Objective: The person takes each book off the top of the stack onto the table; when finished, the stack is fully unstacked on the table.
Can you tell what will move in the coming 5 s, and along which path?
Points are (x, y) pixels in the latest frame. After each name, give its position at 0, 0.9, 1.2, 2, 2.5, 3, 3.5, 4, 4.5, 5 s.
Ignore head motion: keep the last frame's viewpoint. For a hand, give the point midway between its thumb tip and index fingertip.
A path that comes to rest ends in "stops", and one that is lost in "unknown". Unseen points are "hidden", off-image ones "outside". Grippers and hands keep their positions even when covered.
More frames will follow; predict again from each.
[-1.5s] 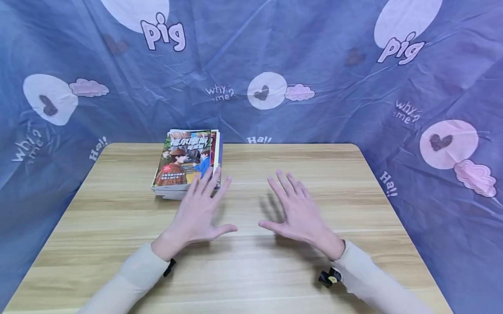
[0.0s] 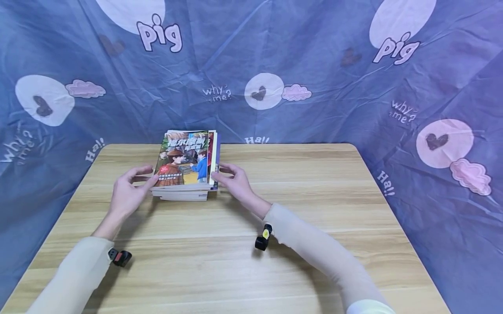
green Sherlock Holmes book: (182, 159) (181, 159) (180, 160) (133, 155) (118, 162) (125, 168) (128, 168) (125, 165) stops
red Sherlock Holmes book: (211, 154) (211, 154) (211, 154) (211, 154) (211, 154) (211, 154) (211, 154) (211, 154) (211, 154) (183, 159)
left hand: (156, 171) (161, 175) (157, 176) (102, 171) (89, 177) (101, 180) (103, 179) (125, 164) (153, 161) (166, 164)

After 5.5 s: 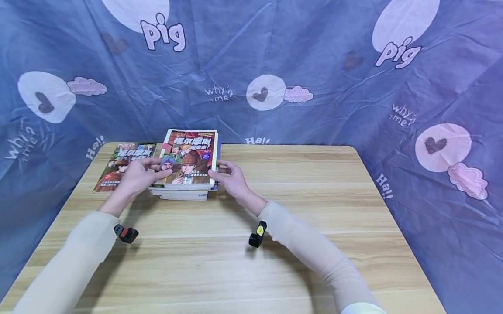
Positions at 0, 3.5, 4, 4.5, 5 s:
red Sherlock Holmes book: (184, 159) (106, 237) stops

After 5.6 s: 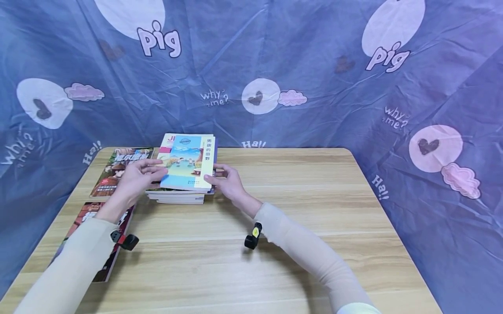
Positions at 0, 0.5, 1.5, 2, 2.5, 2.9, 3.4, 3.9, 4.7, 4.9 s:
light blue and cream book: (187, 162) (187, 162) (157, 193) (142, 232) (149, 237) (153, 241) stops
Aesop's Fables book with lion cover: (163, 156) (163, 156) (163, 156) (163, 156) (163, 156) (163, 156) (163, 156) (163, 156) (180, 162) (181, 163)
left hand: (168, 165) (170, 168) (130, 208) (113, 247) unknown

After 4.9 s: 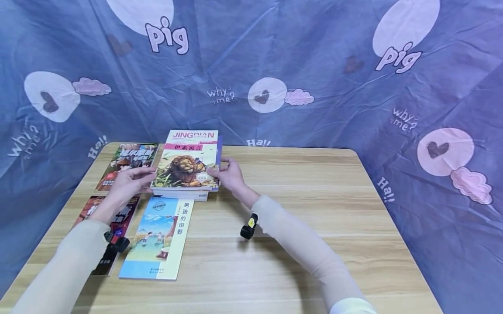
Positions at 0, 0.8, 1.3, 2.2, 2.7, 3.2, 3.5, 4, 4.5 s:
Aesop's Fables book with lion cover: (187, 160) (202, 165) (225, 168) (257, 170) (242, 171) stops
purple Monet art book: (219, 155) (219, 155) (219, 155) (219, 155) (219, 155) (219, 155) (219, 155) (219, 155) (187, 162)
right hand: (217, 165) (232, 170) (256, 172) (284, 176) (269, 176) (269, 176) (264, 170) (230, 170) (218, 169)

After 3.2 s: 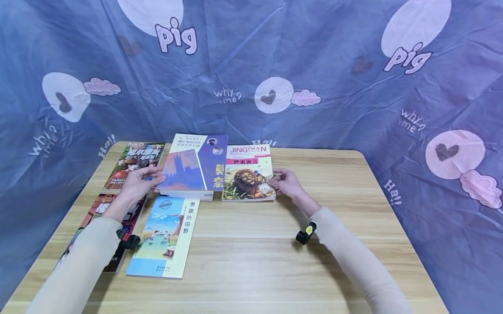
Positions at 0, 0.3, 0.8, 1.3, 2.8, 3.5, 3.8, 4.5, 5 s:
purple Monet art book: (194, 162) (194, 162) (194, 162) (194, 160) (234, 178) (251, 217) (249, 232) (240, 246) (233, 245)
right hand: (275, 176) (270, 170) (236, 170) (224, 169) (265, 184) (283, 222) (281, 235) (274, 251) (269, 255)

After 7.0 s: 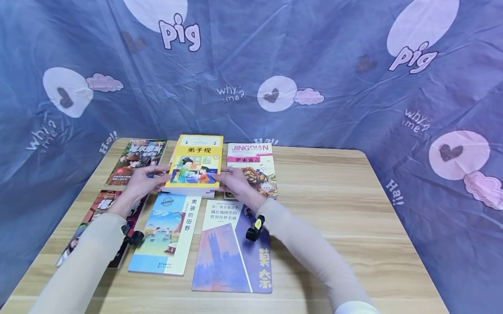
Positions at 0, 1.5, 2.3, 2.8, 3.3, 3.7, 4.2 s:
yellow Di Zi Gui book: (195, 161) (247, 165) (306, 164) (303, 171) (299, 171) stops
right hand: (216, 173) (274, 175) (333, 174) (330, 180) (326, 180) (328, 177) (287, 173)

